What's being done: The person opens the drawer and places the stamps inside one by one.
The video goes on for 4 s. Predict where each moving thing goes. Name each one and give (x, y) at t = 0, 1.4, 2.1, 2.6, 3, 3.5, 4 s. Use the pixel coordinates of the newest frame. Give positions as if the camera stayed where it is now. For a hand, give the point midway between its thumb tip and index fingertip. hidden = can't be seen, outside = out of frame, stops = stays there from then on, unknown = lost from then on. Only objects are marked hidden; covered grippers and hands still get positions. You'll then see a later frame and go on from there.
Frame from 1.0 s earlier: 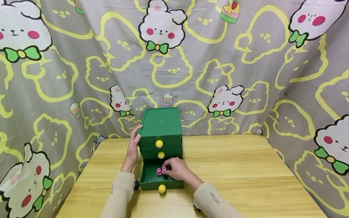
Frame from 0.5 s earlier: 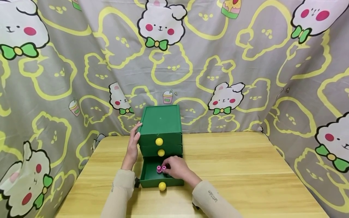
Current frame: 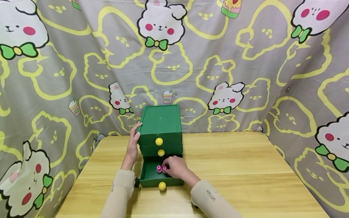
right hand: (162, 171) (192, 156) (169, 188) (162, 190) (161, 189) (162, 187) (161, 184)

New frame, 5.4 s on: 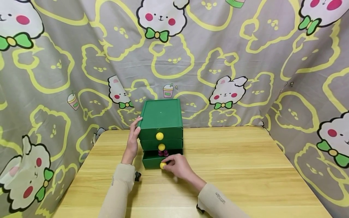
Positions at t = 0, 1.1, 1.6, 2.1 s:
right hand: (162, 168) (162, 158) stops

